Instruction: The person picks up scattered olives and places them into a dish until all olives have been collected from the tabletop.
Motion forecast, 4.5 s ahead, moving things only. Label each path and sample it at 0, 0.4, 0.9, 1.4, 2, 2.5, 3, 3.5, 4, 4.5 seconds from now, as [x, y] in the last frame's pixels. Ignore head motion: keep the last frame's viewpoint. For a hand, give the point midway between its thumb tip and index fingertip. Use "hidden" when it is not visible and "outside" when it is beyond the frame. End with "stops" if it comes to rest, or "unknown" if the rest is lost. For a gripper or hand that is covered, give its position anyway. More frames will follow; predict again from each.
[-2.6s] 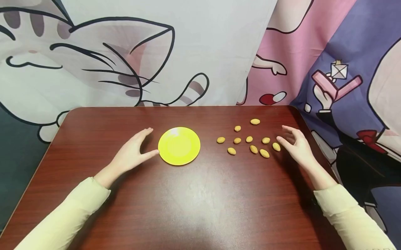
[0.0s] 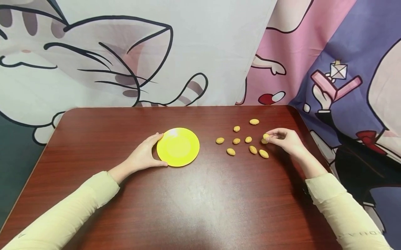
yellow olive: [266, 137] [250, 133] [229, 131] [206, 132] [182, 140] [178, 145] stops
right hand: [267, 137] [250, 133] [229, 131] [205, 132] [181, 140] [176, 146] [176, 146] [188, 137] [206, 134] [218, 136]

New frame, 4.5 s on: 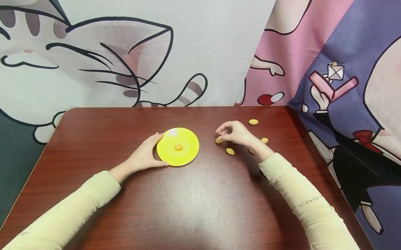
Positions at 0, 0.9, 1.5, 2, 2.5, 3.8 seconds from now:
yellow olive: [219, 140] [219, 141] [219, 140] [211, 136] [195, 134] [183, 142]
right hand: [217, 136] [220, 140] [219, 140] [211, 136] [195, 135] [182, 143]

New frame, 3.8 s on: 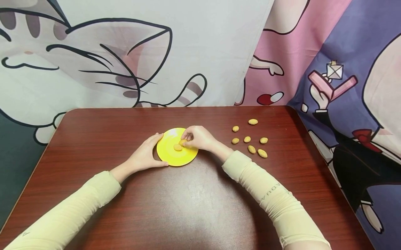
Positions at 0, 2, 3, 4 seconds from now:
yellow olive: hidden [230, 151] [224, 148] [190, 145]
right hand: [182, 143] [228, 147] [224, 148] [189, 144]

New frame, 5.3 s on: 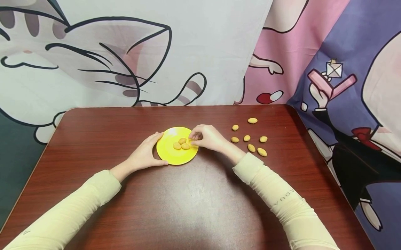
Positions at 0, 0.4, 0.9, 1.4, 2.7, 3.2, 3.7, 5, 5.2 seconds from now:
yellow olive: [235, 128] [235, 128] [235, 128] [235, 128] [234, 127] [226, 126] [209, 129] [188, 141] [188, 141]
right hand: [190, 142] [206, 131] [225, 124] [235, 124] [235, 127] [227, 126] [209, 130] [188, 141] [188, 141]

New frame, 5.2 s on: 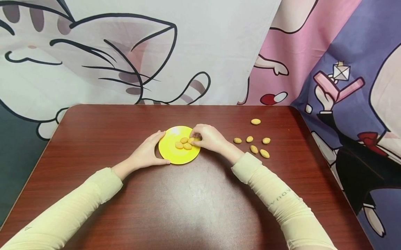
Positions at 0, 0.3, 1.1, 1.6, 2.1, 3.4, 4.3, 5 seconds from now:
yellow olive: [237, 140] [237, 140] [237, 140] [237, 140] [237, 140] [216, 137] [186, 147] [183, 151]
right hand: [191, 140] [196, 137] [223, 132] [234, 137] [236, 140] [214, 137] [183, 147] [180, 151]

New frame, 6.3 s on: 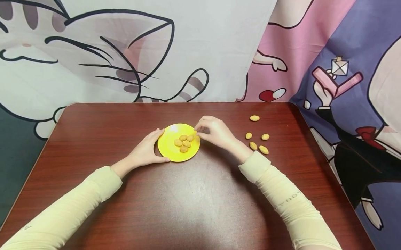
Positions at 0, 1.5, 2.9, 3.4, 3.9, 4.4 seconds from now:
yellow olive: [254, 118] [254, 118] [252, 118] [242, 116] [225, 117] [207, 122]
right hand: [195, 133] [252, 114] [254, 118] [243, 117] [225, 118] [206, 123]

